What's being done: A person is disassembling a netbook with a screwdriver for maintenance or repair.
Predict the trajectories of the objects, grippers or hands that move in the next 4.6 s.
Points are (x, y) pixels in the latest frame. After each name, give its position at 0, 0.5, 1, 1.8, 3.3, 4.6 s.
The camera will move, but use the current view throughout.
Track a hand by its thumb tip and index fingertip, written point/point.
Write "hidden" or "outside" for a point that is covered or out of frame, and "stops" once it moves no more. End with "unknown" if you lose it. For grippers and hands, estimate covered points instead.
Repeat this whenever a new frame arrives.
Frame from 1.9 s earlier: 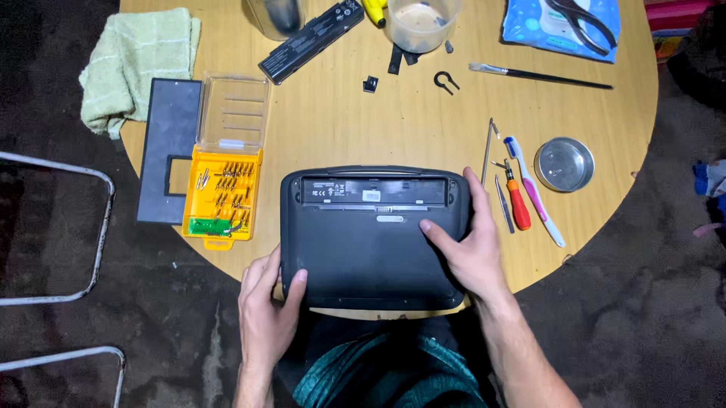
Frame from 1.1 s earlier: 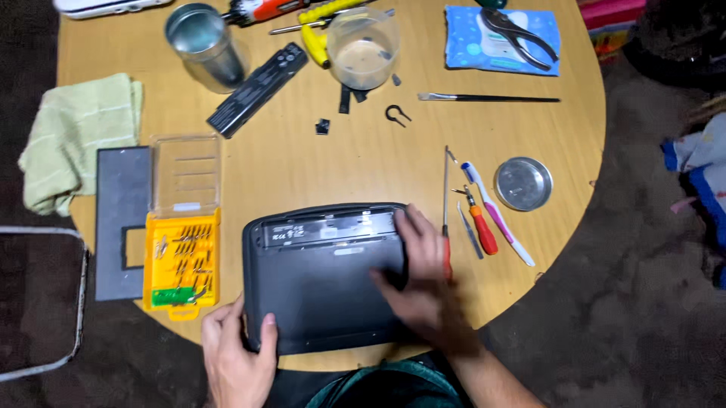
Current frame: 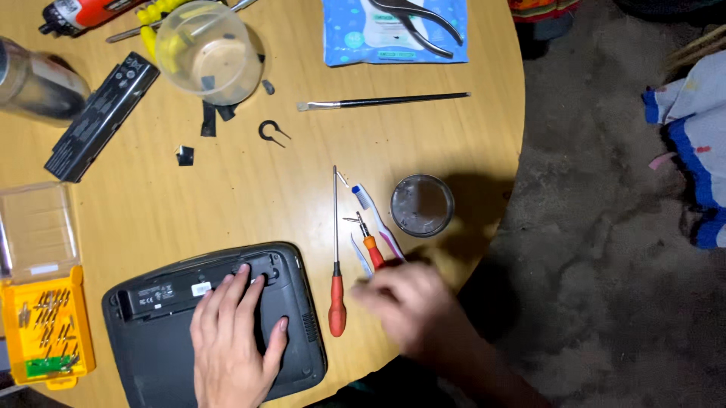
left hand: (281, 319)/(259, 280) (268, 328)/(252, 294) (256, 335)/(252, 314) (259, 334)/(259, 317) outside (347, 365)/(345, 368)
right hand: (374, 298)/(354, 291) (343, 315)/(327, 313) (362, 315)/(345, 328) (417, 212)/(428, 215) outside (347, 371)/(346, 363)

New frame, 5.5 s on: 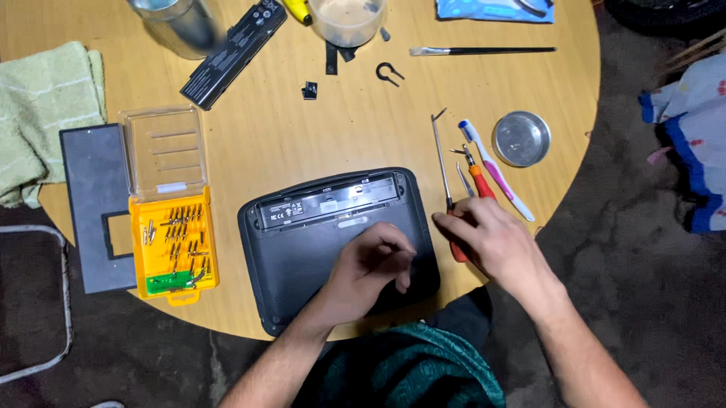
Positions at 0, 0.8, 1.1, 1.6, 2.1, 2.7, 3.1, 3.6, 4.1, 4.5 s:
long red-handled screwdriver: (448, 195) (571, 242) (547, 236) (545, 236) (546, 241) (508, 130) (489, 132) (465, 136) (417, 158) (431, 128)
left hand: (408, 252)/(413, 255) (402, 252)/(403, 255) (403, 253)/(404, 255) (405, 256)/(406, 259) (407, 254)/(406, 254) (394, 245)/(382, 210) (398, 247)/(396, 226) (398, 248)/(401, 235) (419, 165)/(415, 131) (437, 150)/(443, 142)
right hand: (456, 232)/(443, 221) (603, 239)/(612, 221) (579, 231)/(587, 221) (576, 232)/(585, 222) (477, 243)/(483, 219) (430, 155)/(430, 139) (418, 161)/(415, 142) (404, 166)/(404, 155) (409, 164)/(413, 180) (458, 155)/(478, 90)

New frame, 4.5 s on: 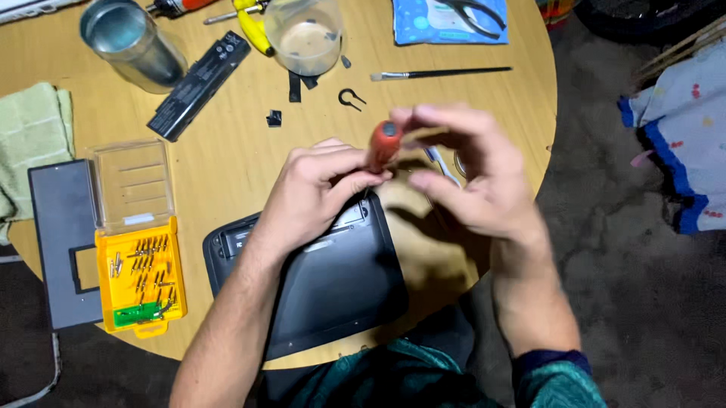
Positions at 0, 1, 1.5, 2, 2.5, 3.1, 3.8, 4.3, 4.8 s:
long red-handled screwdriver: (381, 153) (378, 150) (381, 168) (505, 167) (460, 169) (427, 179) (415, 170) (411, 174) (619, 192)
left hand: (383, 176)/(389, 167) (373, 187)/(359, 187) (359, 196)/(373, 142) (323, 183)/(344, 182) (350, 194)/(347, 202) (352, 194)/(351, 197) (370, 193)/(365, 194) (364, 193)/(368, 198) (384, 202)/(382, 184)
right hand: (399, 180)/(410, 120) (340, 181)/(379, 145) (358, 189)/(362, 182) (479, 167)/(493, 160) (431, 172)/(439, 169) (388, 186)/(406, 178) (370, 194)/(381, 189) (364, 187)/(370, 185) (572, 179)/(586, 181)

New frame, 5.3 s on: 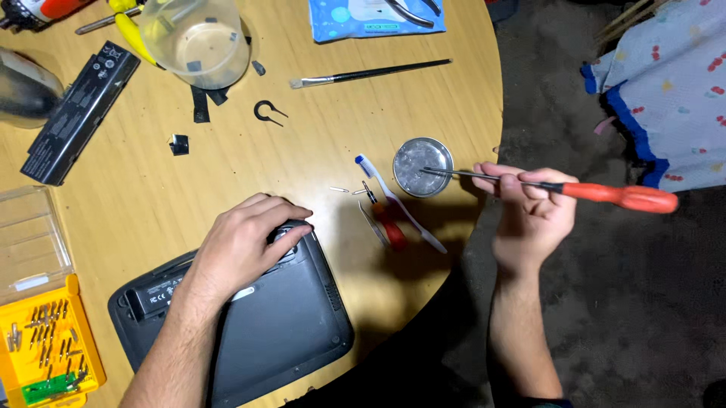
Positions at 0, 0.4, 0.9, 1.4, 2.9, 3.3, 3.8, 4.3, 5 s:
long red-handled screwdriver: (549, 187) (539, 181) (528, 182) (536, 189) (485, 217) (490, 227) (494, 237) (503, 240) (510, 244)
left hand: (305, 232)/(310, 221) (307, 232)/(310, 222) (306, 230)/(309, 221) (322, 229)/(324, 215) (321, 235)/(331, 230) (324, 237)/(334, 236) (343, 248)/(348, 231) (335, 244)/(340, 238) (337, 253)/(343, 249)
right hand: (513, 172)/(530, 177) (502, 167)/(517, 171) (492, 171)/(504, 173) (500, 182)/(515, 182) (454, 217)/(471, 209) (457, 225)/(480, 216) (458, 232)/(480, 225) (463, 236)/(486, 227) (462, 236)/(486, 230)

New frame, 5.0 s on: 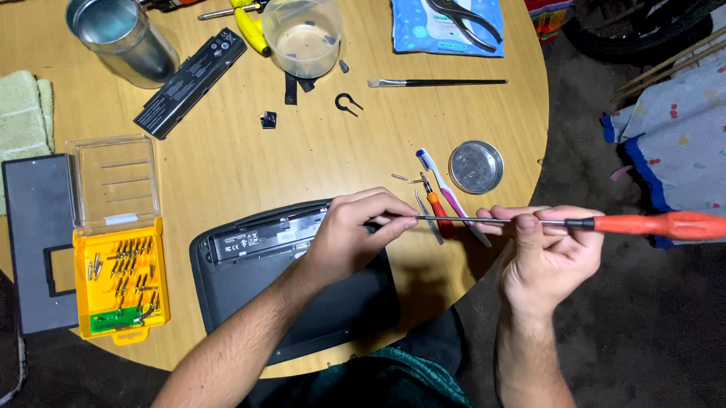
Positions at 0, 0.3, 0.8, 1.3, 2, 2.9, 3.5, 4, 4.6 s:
long red-handled screwdriver: (569, 223) (545, 264) (502, 330) (481, 342) (443, 324) (427, 341) (436, 345) (441, 350) (432, 331)
left hand: (412, 220)/(417, 218) (409, 251)/(408, 180) (397, 223)/(393, 213) (396, 226)/(391, 219) (425, 355)/(448, 336) (407, 340)/(422, 347) (415, 346)/(418, 354) (406, 345)/(414, 324) (397, 332)/(407, 331)
right hand: (528, 213)/(546, 213) (503, 253)/(522, 260) (450, 327)/(464, 324) (425, 329)/(440, 328) (419, 326)/(421, 324) (399, 334)/(416, 342) (401, 342)/(405, 317) (416, 386)/(481, 369) (391, 350)/(400, 341)

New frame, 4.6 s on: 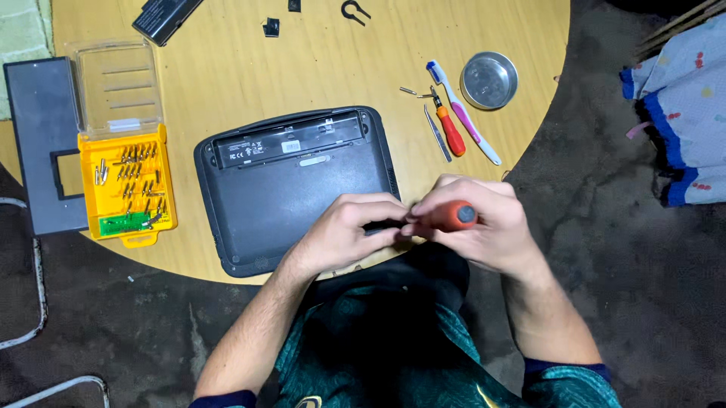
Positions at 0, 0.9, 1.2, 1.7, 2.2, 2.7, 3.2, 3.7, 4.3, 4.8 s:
long red-handled screwdriver: (440, 219) (428, 227) (438, 239) (438, 217) (432, 236) (583, 205) (659, 153) (619, 93) (588, 99) (599, 83)
left hand: (405, 230)/(414, 228) (408, 230)/(406, 230) (406, 229)/(406, 237) (400, 226)/(398, 230) (401, 229)/(399, 232) (360, 190)/(364, 177) (371, 186)/(382, 207) (377, 182)/(394, 200) (377, 179)/(398, 187) (378, 178)/(398, 187)
right hand: (399, 229)/(409, 217) (395, 225)/(411, 228) (412, 239)/(409, 238) (397, 231)/(403, 220) (401, 231)/(412, 234) (529, 198)/(544, 202) (615, 143)/(639, 146) (592, 76)/(594, 88) (545, 97)/(566, 94) (561, 80)/(574, 82)

